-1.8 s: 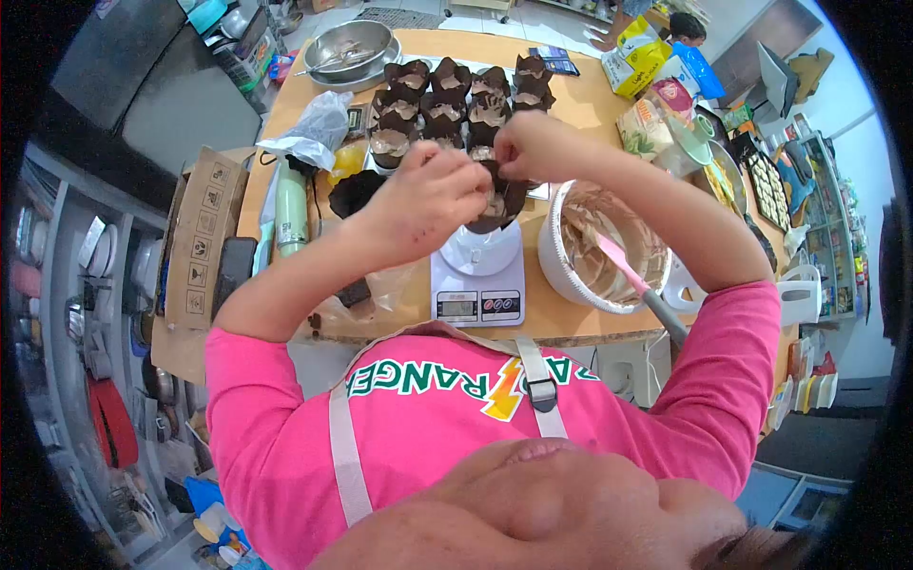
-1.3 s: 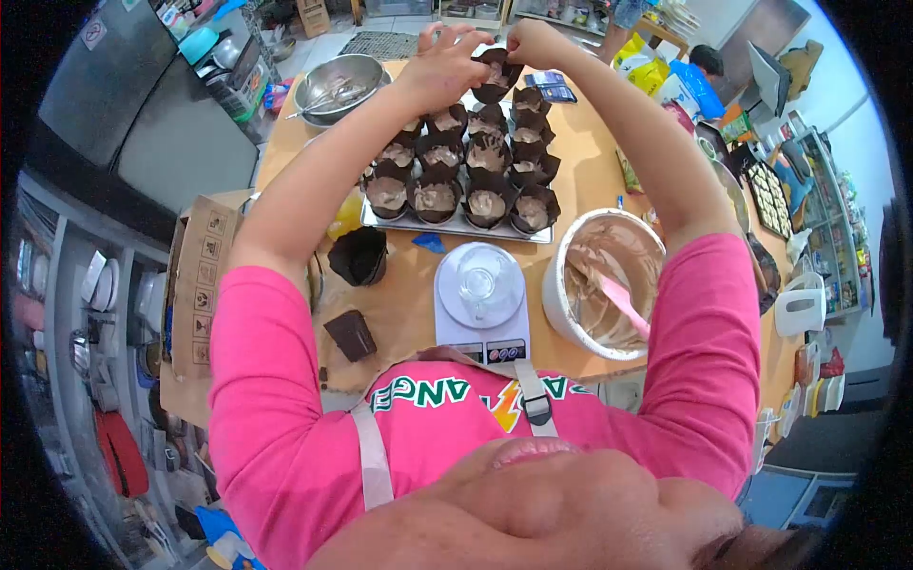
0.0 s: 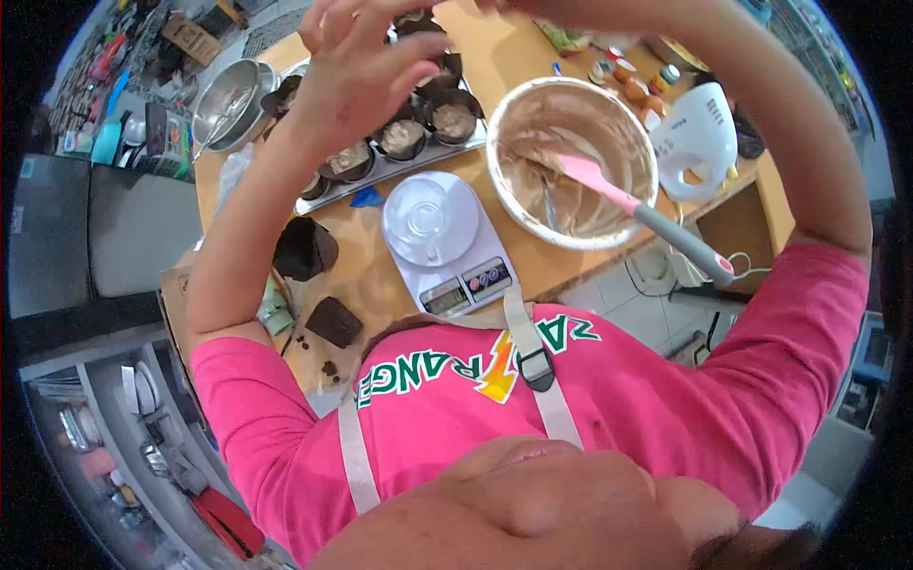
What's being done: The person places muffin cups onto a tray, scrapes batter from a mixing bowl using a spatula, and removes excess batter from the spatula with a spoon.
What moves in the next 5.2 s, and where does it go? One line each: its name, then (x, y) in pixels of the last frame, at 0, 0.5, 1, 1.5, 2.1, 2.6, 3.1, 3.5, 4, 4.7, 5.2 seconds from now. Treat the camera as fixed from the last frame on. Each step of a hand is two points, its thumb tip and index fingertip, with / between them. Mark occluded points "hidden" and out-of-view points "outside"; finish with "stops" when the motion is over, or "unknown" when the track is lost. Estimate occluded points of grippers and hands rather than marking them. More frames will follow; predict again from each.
metal spoon: (548, 197) (545, 203) (570, 132) (581, 128) (591, 125) (551, 137) (550, 139) (571, 138) (596, 262) (693, 195) (738, 148)

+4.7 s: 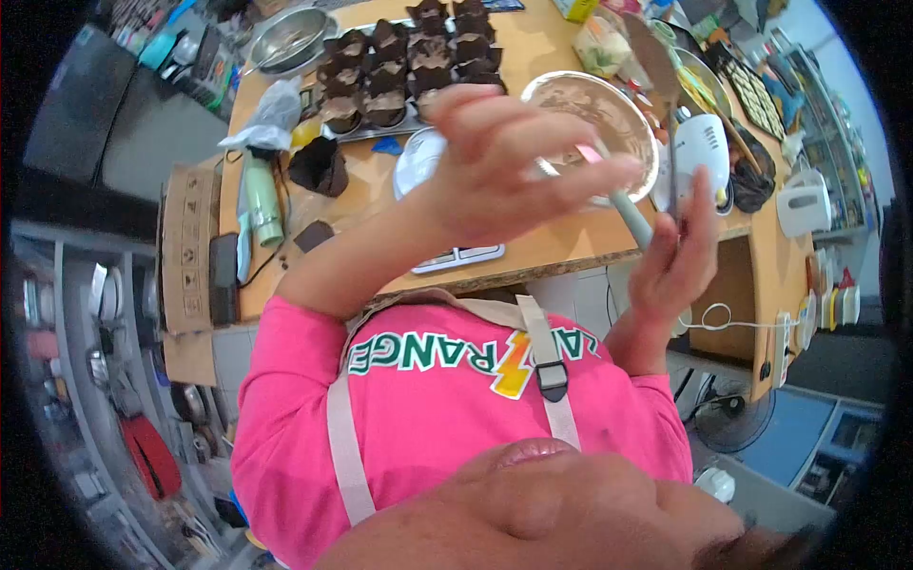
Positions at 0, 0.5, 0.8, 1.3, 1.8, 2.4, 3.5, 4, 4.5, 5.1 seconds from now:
metal spoon: (671, 121) (730, 165) (692, 156) (691, 147) (790, 210) (468, 126) (486, 110) (485, 95) (546, 61) (574, 125)
pink spatula with grey handle: (621, 202) (621, 202) (621, 202) (621, 202) (621, 202) (621, 202) (643, 169) (675, 135) (672, 184) (670, 221)
white mixing bowl of batter: (591, 138) (591, 138) (591, 138) (591, 138) (591, 138) (591, 138) (591, 138) (592, 140) (599, 149) (601, 170)
left hand: (573, 179)/(593, 168) (329, 172)/(321, 153) (346, 140)/(338, 117) (338, 131)/(268, 112) (311, 189)/(208, 204) (479, 215)/(501, 168) (536, 173)/(512, 157) (544, 149)/(521, 131) (545, 138)/(542, 111) (560, 190)/(562, 150)
right hand: (647, 206)/(692, 171) (737, 228)/(739, 204) (697, 214)/(701, 193) (694, 208)/(704, 186) (762, 273)/(781, 258) (543, 213)/(547, 143) (656, 195)/(670, 174) (718, 113)/(713, 114) (680, 255)/(704, 230) (681, 256)/(696, 249)

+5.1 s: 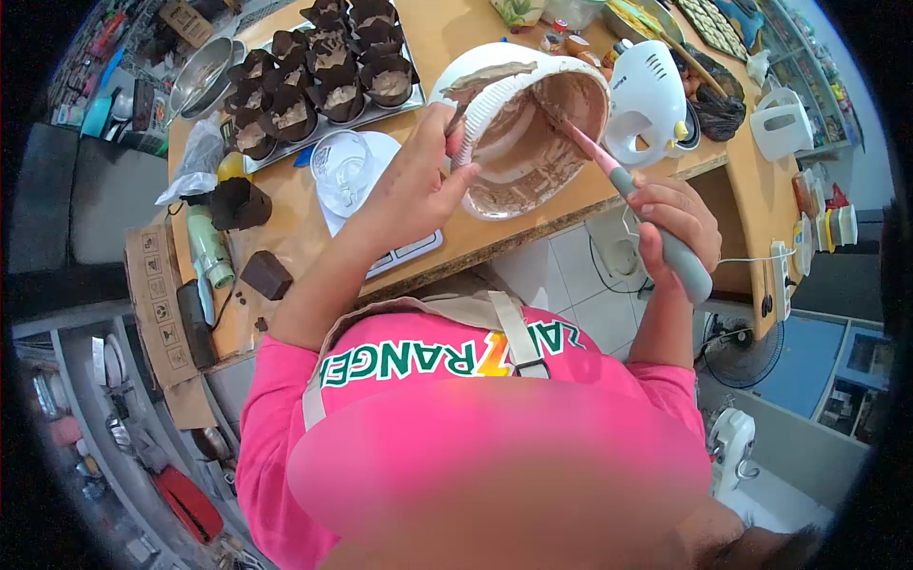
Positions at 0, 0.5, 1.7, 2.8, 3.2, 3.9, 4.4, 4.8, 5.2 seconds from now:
metal spoon: (471, 90) (484, 169) (382, 226) (353, 92) (348, 70) (338, 84) (344, 90) (339, 95) (336, 94)
pink spatula with grey handle: (616, 174) (617, 196) (565, 236) (543, 235) (580, 250) (662, 256) (590, 177) (612, 198) (646, 217)
white mixing bowl of batter: (522, 131) (524, 136) (497, 140) (497, 105) (489, 87) (483, 92) (494, 100) stops
left hand: (471, 167)/(462, 122) (463, 193)/(460, 162) (450, 214)/(418, 205) (436, 132)/(410, 120) (439, 106)/(401, 100) (430, 114)/(397, 110) (433, 129)/(404, 120) (430, 129)/(398, 122) (424, 127)/(395, 118)
right hand: (627, 220)/(647, 207) (670, 211)/(662, 208) (633, 260)/(622, 264) (563, 321)/(564, 312) (597, 348)/(599, 341) (684, 379)/(696, 364) (674, 214)/(656, 208) (698, 237)/(680, 229) (732, 264)/(715, 250)

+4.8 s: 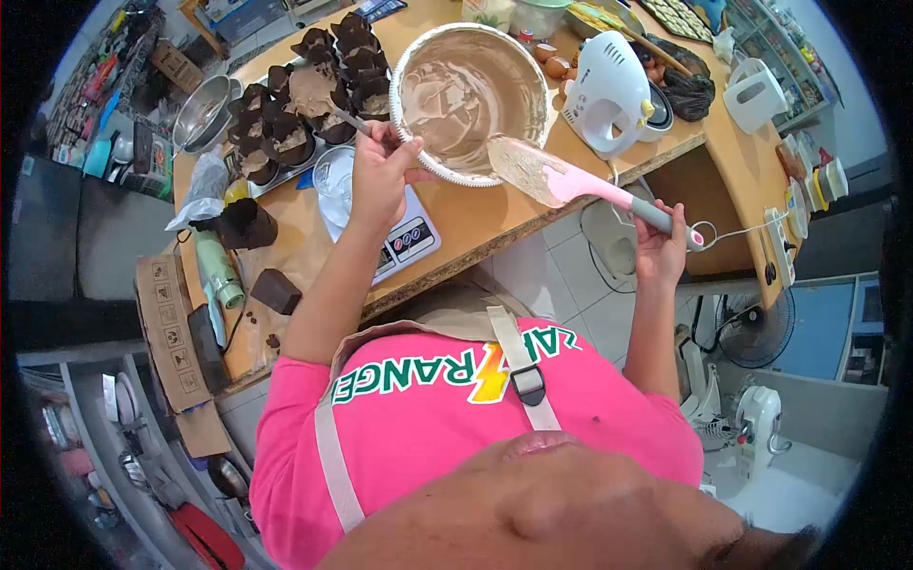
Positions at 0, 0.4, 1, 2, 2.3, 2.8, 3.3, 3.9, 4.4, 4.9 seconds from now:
metal spoon: (335, 110) (332, 111) (336, 109) (344, 109) (342, 104) (334, 97) (326, 93) (330, 87) stops
pink spatula with grey handle: (596, 187) (631, 198) (668, 156) (694, 97) (574, 153) (553, 174) (628, 183) (574, 179) (602, 202) (664, 182)
white mixing bowl of batter: (469, 104) (464, 105) (463, 108) (466, 109) (464, 107) (448, 97) (449, 99) (460, 109) stops
left hand: (417, 133)/(389, 130) (412, 133)/(386, 128) (415, 137)/(388, 131) (417, 138)/(394, 129) (415, 134)/(392, 126) (414, 127)/(385, 121) (404, 122)/(377, 119) stops
right hand: (682, 205)/(665, 202) (720, 223)/(701, 214) (746, 225)/(711, 185) (650, 190)/(683, 156) (592, 216)/(601, 199) (589, 230)/(593, 207) (643, 248)/(647, 221) (619, 229)/(610, 201) (648, 257)/(638, 229) (677, 248)/(690, 223)

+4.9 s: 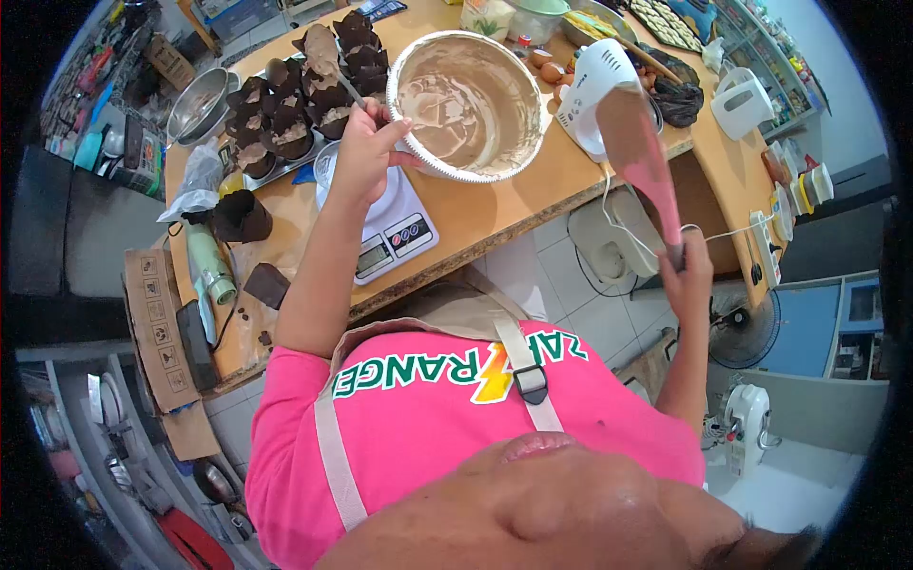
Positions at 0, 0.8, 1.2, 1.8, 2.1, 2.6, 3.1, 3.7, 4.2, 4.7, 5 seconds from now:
metal spoon: (338, 74) (346, 68) (341, 70) (348, 68) (394, 37) hidden hidden hidden hidden hidden hidden
pink spatula with grey handle: (656, 182) (564, 174) (585, 190) (649, 202) (622, 144) (584, 100) (579, 144) (571, 182) (574, 178) (570, 195) (569, 203)
white mixing bowl of batter: (465, 105) (468, 107) (466, 107) (472, 115) (489, 118) (489, 132) (502, 146) (507, 156) (510, 159) (513, 164) (518, 168)
left hand: (410, 115)/(383, 108) (416, 115)/(390, 105) (411, 116)/(386, 106) (414, 120)/(390, 108) (439, 102)/(421, 82) (488, 58)/(474, 31) (514, 74)/(503, 48) (518, 85)/(510, 55) (529, 91)/(520, 67) (535, 98)/(525, 75) (541, 110)/(531, 83)
right hand: (668, 245)/(681, 220) (602, 212)/(610, 202) (623, 230)/(632, 223) (676, 260)/(685, 241) (676, 216)/(677, 182) (663, 145)/(645, 108) (655, 190)/(648, 162) (626, 218)/(635, 207) (629, 221)/(639, 210) (619, 234)/(630, 226) (614, 241)/(624, 236)

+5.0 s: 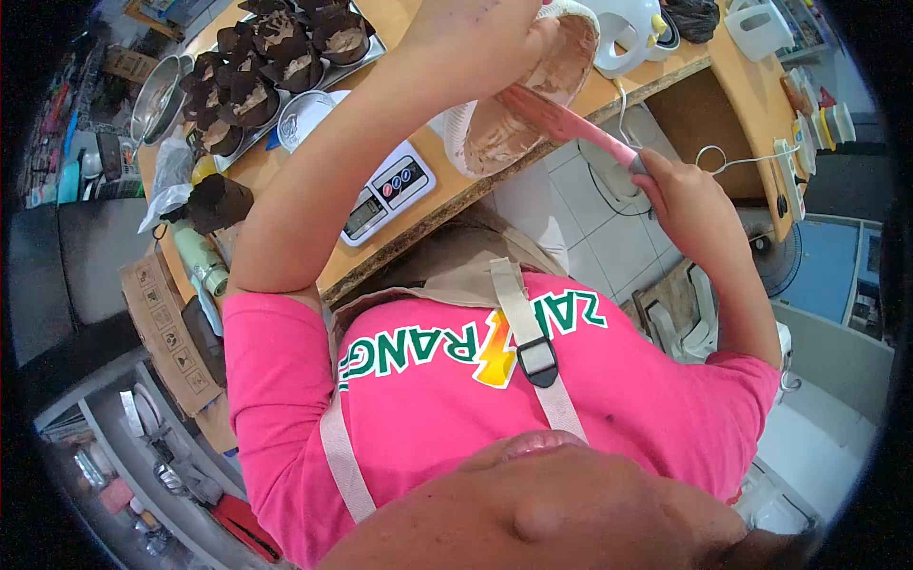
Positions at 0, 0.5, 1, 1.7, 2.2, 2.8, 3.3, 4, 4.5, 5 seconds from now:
pink spatula with grey handle: (585, 130) (585, 139) (603, 111) (585, 139) (577, 151) (574, 186) (570, 203) (574, 147) (548, 167) (586, 185)
white mixing bowl of batter: (519, 94) (526, 99) (531, 113) (522, 124) (521, 124) (525, 121) (530, 117) (495, 71) (488, 67) (480, 61)
left hand: (541, 20)/outside (559, 36)/(544, 1) (567, 39)/(556, 4) (562, 39)/(550, 7) (556, 46)/(538, 17) (561, 50)/(537, 20) (554, 51)/(533, 21) outside outside outside
right hand: (643, 175)/(654, 170) (636, 181)/(645, 171) (641, 158)/(656, 154) (622, 176)/(632, 173) (615, 187)/(626, 185) (601, 210)/(603, 217) (598, 219)/(582, 230) (612, 199)/(586, 194) (594, 233)/(590, 196) (632, 258)/(630, 218)

